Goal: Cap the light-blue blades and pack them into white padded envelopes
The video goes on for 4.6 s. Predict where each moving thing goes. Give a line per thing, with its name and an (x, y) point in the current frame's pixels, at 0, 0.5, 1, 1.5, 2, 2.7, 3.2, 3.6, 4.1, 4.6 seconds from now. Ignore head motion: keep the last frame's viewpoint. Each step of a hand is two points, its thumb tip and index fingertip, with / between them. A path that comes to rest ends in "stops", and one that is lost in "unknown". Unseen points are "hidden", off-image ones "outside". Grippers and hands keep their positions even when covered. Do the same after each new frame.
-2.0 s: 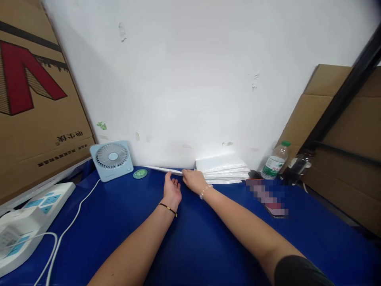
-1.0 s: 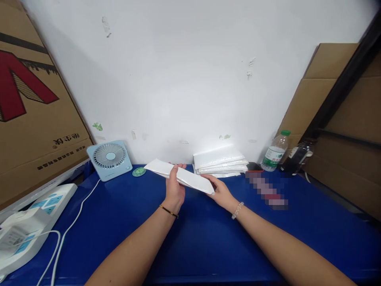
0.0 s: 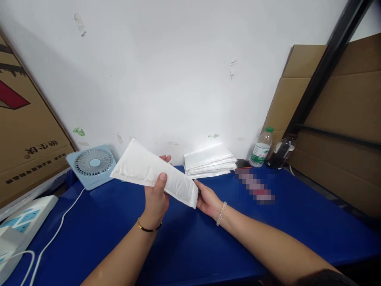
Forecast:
white padded envelope: (155, 174) (158, 175) (150, 172) (137, 202) stops
bunch of light-blue blades: hidden (199, 194) (196, 199) (204, 205) stops
left hand: (165, 172)/(162, 159) (162, 169)/(157, 160) (163, 169)/(148, 150) (180, 189)/(178, 177) (182, 185)/(181, 188) (181, 184)/(181, 189) (190, 198)/(187, 199) (183, 188)/(182, 190) (186, 197)/(184, 192) (181, 186)/(180, 187)
right hand: (194, 181)/(190, 185) (201, 176)/(202, 185) (202, 179)/(203, 184) (205, 188)/(205, 188) (208, 183)/(209, 184) (207, 184)/(209, 185) (203, 195)/(205, 194) (203, 187)/(204, 187) (206, 182)/(206, 184) (206, 182)/(208, 186)

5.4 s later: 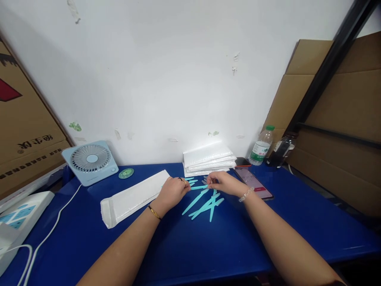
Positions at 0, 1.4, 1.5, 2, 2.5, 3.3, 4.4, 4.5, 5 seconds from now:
light-blue blade: hidden (204, 206) (204, 206) (204, 206) (204, 206) (204, 206) (185, 177) (186, 178) (192, 180)
clear plastic blade cap: hidden hidden hidden hidden hidden hidden (211, 172) (210, 172) (203, 175)
left hand: (190, 187)/(187, 192) (199, 197)/(197, 195) (196, 194)/(192, 198) (184, 179)/(181, 185) (195, 191)/(195, 188) (183, 182)/(182, 180) (188, 180)/(183, 186) (186, 177)/(182, 187) (189, 181)/(184, 192)
right hand: (210, 186)/(210, 186) (211, 196)/(211, 194) (209, 193)/(210, 192) (210, 179)/(211, 180) (218, 195)/(215, 193) (213, 179)/(212, 176) (213, 176)/(212, 175) (211, 175)/(210, 173) (208, 174)/(205, 172)

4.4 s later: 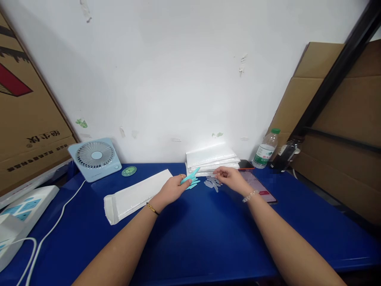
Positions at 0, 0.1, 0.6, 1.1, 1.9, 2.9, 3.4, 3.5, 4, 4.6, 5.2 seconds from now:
light-blue blade: (189, 177) (189, 178) (195, 181) (195, 183) (198, 213) stops
light-blue blade: hidden hidden hidden hidden (188, 187) (195, 186) (195, 187) (194, 188) (195, 187) (194, 209) (194, 209)
clear plastic blade cap: (214, 173) (213, 173) (207, 175) (206, 177) (214, 212) stops
clear plastic blade cap: hidden hidden hidden hidden hidden (207, 179) (208, 178) (205, 181) (206, 181) (210, 208) (210, 208)
clear plastic blade cap: hidden hidden hidden hidden hidden hidden hidden hidden hidden (204, 188) (209, 173)
left hand: (191, 180)/(185, 187) (189, 177)/(184, 187) (192, 181)/(186, 192) (193, 182)/(187, 193) (185, 187)/(183, 191) (192, 186)/(191, 191) (193, 186)/(191, 192) (194, 187)/(192, 193) (194, 187)/(192, 192) (184, 189)/(185, 186) (188, 184)/(189, 186)
right hand: (215, 177)/(215, 176) (214, 176)/(213, 175) (211, 175)/(208, 173) (210, 176)/(207, 174) (216, 190)/(216, 191) (207, 177)/(209, 181) (209, 176)/(212, 180) (206, 178)/(209, 183) (206, 177)/(211, 182) (208, 188)/(205, 188) (212, 174)/(212, 170)

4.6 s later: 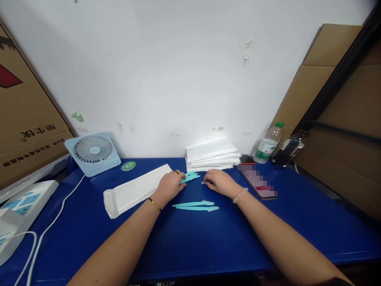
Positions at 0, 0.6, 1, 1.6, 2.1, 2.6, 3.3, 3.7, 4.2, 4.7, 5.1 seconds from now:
light-blue blade: (186, 180) (190, 178) (192, 176) (195, 197) (193, 200) stops
light-blue blade: hidden hidden hidden hidden (185, 180) (191, 178) (195, 182) (194, 198) stops
light-blue blade: hidden hidden hidden hidden hidden hidden hidden (188, 183) (189, 181) (192, 180) (195, 189)
clear plastic blade cap: (204, 183) (209, 168) (209, 170) (208, 194) (209, 197) stops
clear plastic blade cap: hidden hidden hidden hidden hidden hidden hidden hidden (207, 177) (206, 174) (206, 187)
left hand: (184, 184)/(184, 181) (187, 179)/(188, 181) (188, 179)/(189, 180) (195, 192)/(194, 194) (181, 178)/(180, 183) (189, 177)/(188, 181) (192, 181)/(191, 184) (185, 184)/(185, 181) (183, 179)/(181, 184) (185, 180)/(183, 183) (189, 187)/(189, 190)
right hand: (208, 182)/(205, 183) (212, 169)/(213, 165) (210, 168)/(210, 170) (210, 178)/(211, 180) (216, 182)/(215, 183) (210, 169)/(209, 170) (203, 176)/(205, 182) (219, 177)/(218, 177) (212, 175)/(208, 176) (210, 173)/(207, 174) (210, 184)/(207, 184)

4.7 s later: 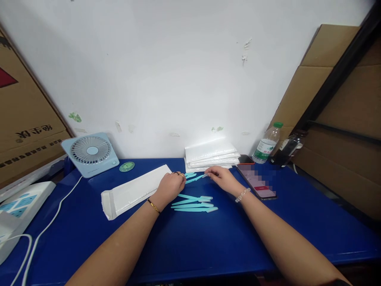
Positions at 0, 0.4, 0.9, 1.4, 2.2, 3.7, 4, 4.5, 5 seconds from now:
light-blue blade: (190, 180) (194, 189) stops
light-blue blade: hidden hidden (186, 179) (190, 176) (191, 175) (196, 206) stops
clear plastic blade cap: (205, 175) (205, 188) (209, 192) stops
left hand: (184, 180)/(182, 184) (188, 187)/(188, 191) (178, 178)/(177, 183) (185, 177)/(184, 182) (185, 178)/(184, 182) (181, 178)/(181, 182) (186, 175)/(184, 181) (187, 176)/(186, 182) (188, 177)/(186, 182)
right hand: (209, 174)/(206, 175) (209, 184)/(206, 185) (219, 176)/(216, 175) (218, 176)/(218, 176) (211, 171)/(209, 169) (210, 175)/(209, 176) (212, 167)/(209, 166) (209, 168)/(211, 172) (207, 169)/(209, 173)

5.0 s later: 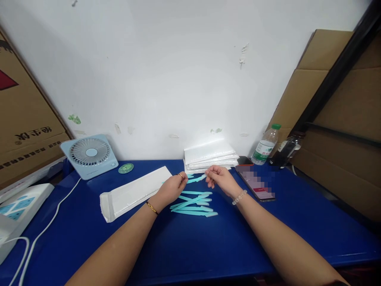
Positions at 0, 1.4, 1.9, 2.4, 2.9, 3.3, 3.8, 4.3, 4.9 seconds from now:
bunch of light-blue blades: hidden hidden hidden hidden hidden hidden (195, 199) (193, 199) (194, 182)
light-blue blade: (193, 180) (192, 190) (192, 190) hidden hidden hidden hidden hidden hidden
light-blue blade: hidden (184, 177) (189, 178) (192, 190) (192, 190) (192, 190) hidden hidden hidden
left hand: (187, 179)/(185, 184) (179, 178)/(179, 180) (183, 179)/(182, 182) (180, 182)/(179, 180) (181, 181)/(181, 182) (183, 181)/(182, 182) (192, 214)/(192, 188) (189, 205)/(189, 201) (148, 178)/(146, 177)
right hand: (206, 170)/(209, 175) (208, 175)/(207, 176) (204, 176)/(202, 177) (217, 172)/(215, 172) (206, 177)/(204, 178) (204, 179)/(201, 181) (201, 213)/(193, 184) (199, 203)/(197, 198) (206, 190)/(205, 189)

